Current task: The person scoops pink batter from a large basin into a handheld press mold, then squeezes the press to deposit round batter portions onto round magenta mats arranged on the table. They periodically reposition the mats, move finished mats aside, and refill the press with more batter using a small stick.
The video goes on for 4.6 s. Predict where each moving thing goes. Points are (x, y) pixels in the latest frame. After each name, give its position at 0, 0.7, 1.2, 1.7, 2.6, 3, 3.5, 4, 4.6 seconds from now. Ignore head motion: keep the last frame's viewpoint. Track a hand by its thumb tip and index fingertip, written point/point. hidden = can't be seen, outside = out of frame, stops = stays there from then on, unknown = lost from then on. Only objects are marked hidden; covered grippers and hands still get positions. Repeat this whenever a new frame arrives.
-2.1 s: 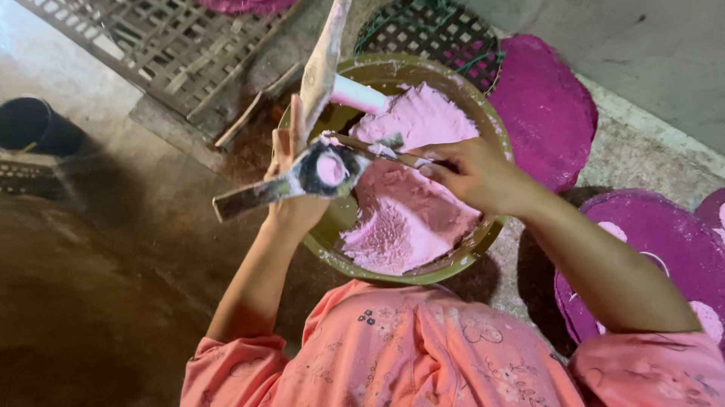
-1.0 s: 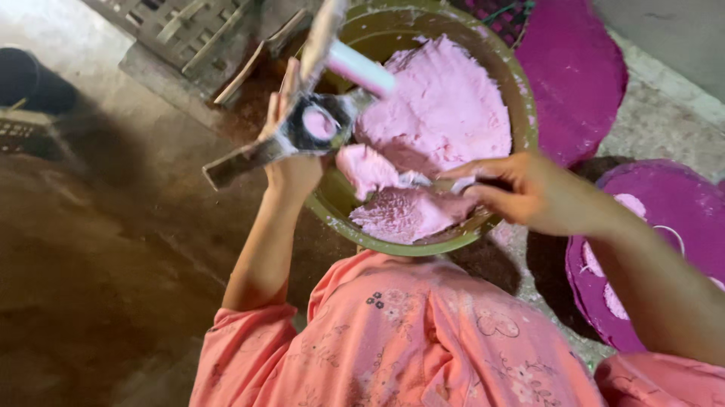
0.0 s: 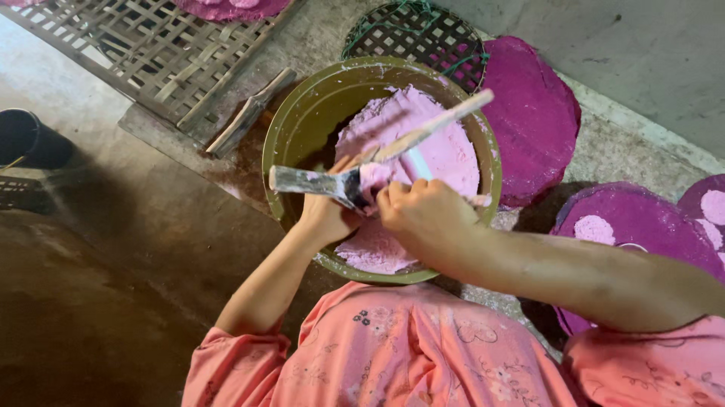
press mold body with brass barrel: (357, 187) (317, 148) (261, 127) (464, 247) (679, 310) outside (635, 326) (667, 290) (618, 275)
press plunger with wooden handle: (399, 147) (327, 72) (267, 68) (663, 245) outside outside (679, 348) outside (661, 270)
batter scooping spoon: (478, 200) (392, 167) (362, 215) (372, 220) (394, 232) stops
left hand: (367, 206)/(368, 163) (340, 154)/(302, 96) (300, 144)/(276, 110) (482, 283)/(493, 245) (621, 299)/(658, 272) (550, 266)/(564, 257) (649, 215)/(715, 207) (641, 206)/(664, 192) (585, 176)/(598, 179)
right hand: (408, 216)/(402, 201) (408, 201)/(390, 172) (407, 233)/(384, 212) (706, 251)/(647, 168) outside/(680, 364) outside outside/(624, 368) outside/(692, 330) (695, 312)/(654, 340)

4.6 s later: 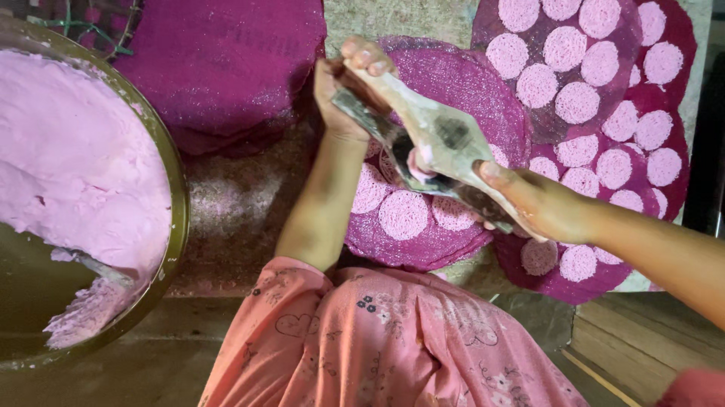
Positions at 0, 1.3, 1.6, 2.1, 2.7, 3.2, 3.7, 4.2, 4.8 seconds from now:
press mold body with brass barrel: (411, 162) (418, 133) (405, 103) (540, 130) (580, 171) (471, 146) (449, 133) (438, 118) (457, 118)
press plunger with wooden handle: (449, 136) (457, 119) (467, 127) (590, 157) (625, 198) (515, 127) (484, 118) (469, 101) (487, 101)
thin shaping ring: (397, 167) (397, 167) (397, 167) (405, 159) (440, 129) (443, 137) stops
left hand: (334, 53)/(345, 52) (348, 22)/(369, 29) (347, 33)/(379, 28) (406, 184)/(395, 116) (439, 155)/(438, 81) (401, 16)/(439, 45) (392, 32)/(402, 55) outside/(394, 24) (402, 1)/(410, 23)
right hand: (488, 169)/(473, 204) (480, 153)/(477, 182) (496, 179)/(463, 143) (574, 221)/(539, 170) (592, 255)/(565, 203) (538, 161)/(516, 198) (512, 141)/(513, 173) (490, 131)/(487, 131) (505, 125)/(511, 138)

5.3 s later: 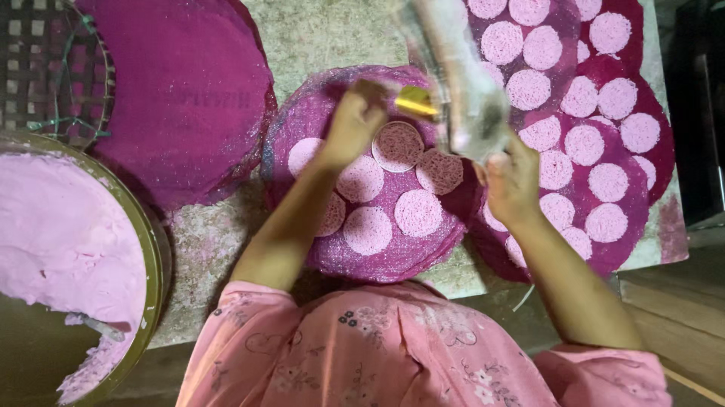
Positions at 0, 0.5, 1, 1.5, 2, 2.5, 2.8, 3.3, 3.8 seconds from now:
press mold body with brass barrel: (437, 104) (555, 157) (573, 167) (576, 170) (574, 171) (571, 172) (460, 178) (297, 365) (54, 353)
press plunger with wooden handle: (476, 104) (595, 160) (616, 158) (617, 164) (612, 165) (606, 171) (489, 179) (347, 406) (233, 289)
thin shaping ring: (398, 147) (402, 146) (394, 144) (394, 144) (394, 141) (385, 117) (353, 117) (353, 117) hidden
left hand: (385, 100)/(397, 90) (416, 162)/(418, 150) (407, 134)/(408, 131) (394, 174)/(397, 109) (395, 172)/(396, 107) (390, 155)/(378, 85) (398, 203)/(404, 114) (336, 339)/(352, 323) (91, 370)/(112, 344)
right hand: (496, 157)/(474, 146) (577, 215)/(536, 189) (588, 222)/(549, 196) (589, 225)/(551, 197) (585, 224)/(546, 201) (579, 227)/(540, 206) (482, 238)/(484, 218) (396, 381)/(395, 324) (266, 264)/(270, 246)

